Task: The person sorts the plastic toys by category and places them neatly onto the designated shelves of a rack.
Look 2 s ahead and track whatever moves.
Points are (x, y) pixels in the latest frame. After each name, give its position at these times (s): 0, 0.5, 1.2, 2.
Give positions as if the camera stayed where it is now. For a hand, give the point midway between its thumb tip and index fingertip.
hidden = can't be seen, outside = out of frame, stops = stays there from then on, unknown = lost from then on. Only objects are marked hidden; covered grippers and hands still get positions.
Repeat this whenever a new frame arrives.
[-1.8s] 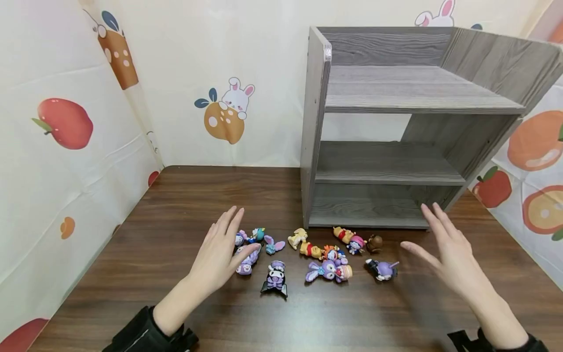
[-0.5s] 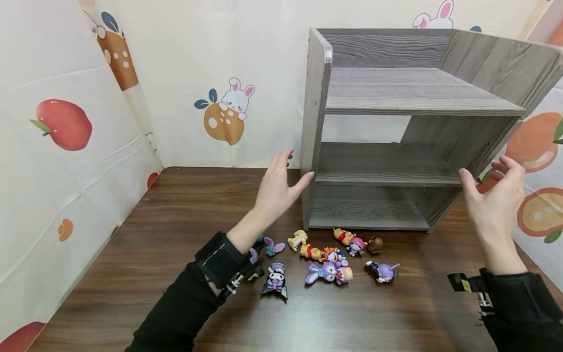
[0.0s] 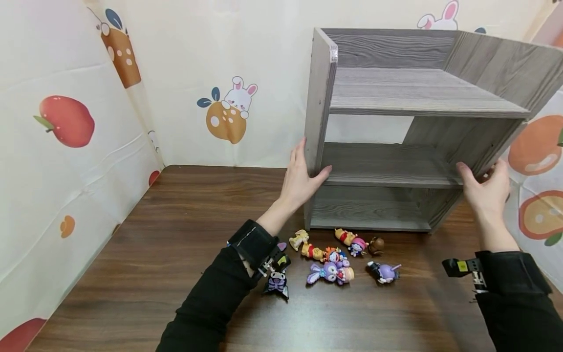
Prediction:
gray wooden shelf rack: (400, 145) (400, 144) (396, 147) (359, 145)
left hand: (318, 151) (318, 148) (313, 151) (278, 148)
right hand: (480, 158) (476, 157) (471, 162) (434, 165)

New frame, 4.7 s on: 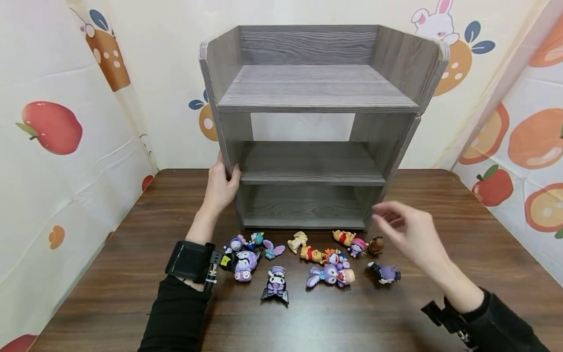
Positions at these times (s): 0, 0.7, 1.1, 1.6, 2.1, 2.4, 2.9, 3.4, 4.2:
purple bunny figure with cake: (332, 275) (328, 273) (322, 275) (317, 275) (333, 266) (339, 252) (346, 222) (356, 175) (390, 66)
right hand: (377, 215) (328, 275) (328, 279) (331, 274) (338, 275) (337, 261) (342, 231) (349, 180) (386, 63)

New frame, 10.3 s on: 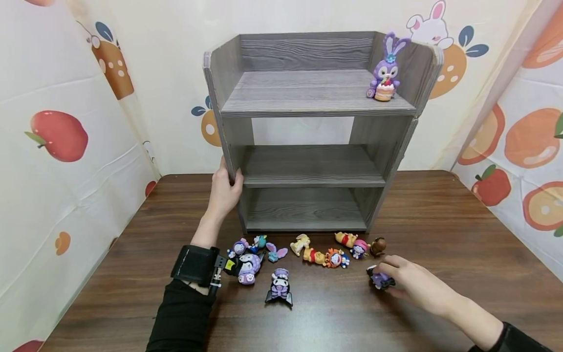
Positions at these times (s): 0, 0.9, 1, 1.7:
purple-hooded Kuromi figure with black bow: (380, 279) (375, 254) (375, 245) (366, 124)
right hand: (384, 285) (375, 256) (375, 248) (373, 131)

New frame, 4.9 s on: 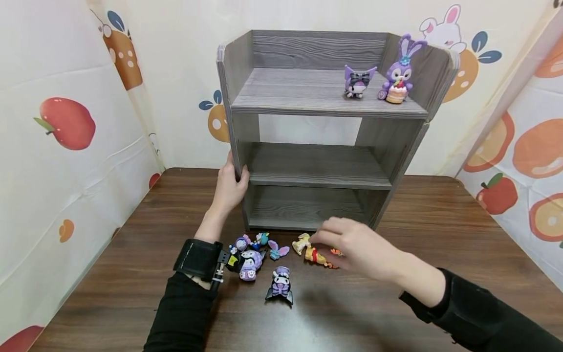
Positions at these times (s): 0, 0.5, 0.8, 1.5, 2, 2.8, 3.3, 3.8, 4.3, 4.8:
black-hooded Kuromi figure with striped bow: (281, 285) (281, 285) (280, 285) (281, 281) (281, 277) (288, 272) (293, 268) (293, 269) stops
right hand: (315, 250) (305, 286) (287, 287) (273, 305) (271, 305) (279, 279) (286, 269) (290, 270) (290, 279) (288, 277)

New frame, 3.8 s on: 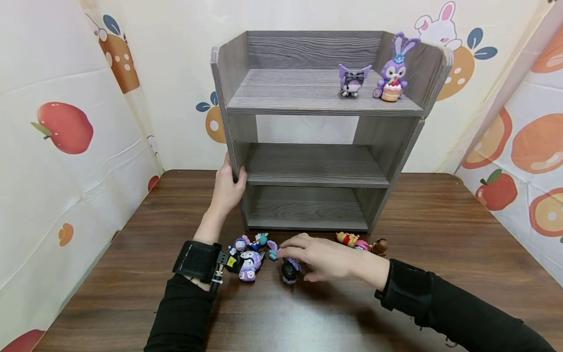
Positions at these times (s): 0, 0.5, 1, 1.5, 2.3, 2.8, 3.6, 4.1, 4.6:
black-hooded Kuromi figure with striped bow: (290, 269) (291, 275) (291, 273) (288, 264) (289, 263) (289, 262) (306, 227) (310, 158) (307, 81)
right hand: (289, 270) (288, 279) (287, 277) (285, 270) (285, 267) (287, 266) (308, 229) (312, 157) (308, 77)

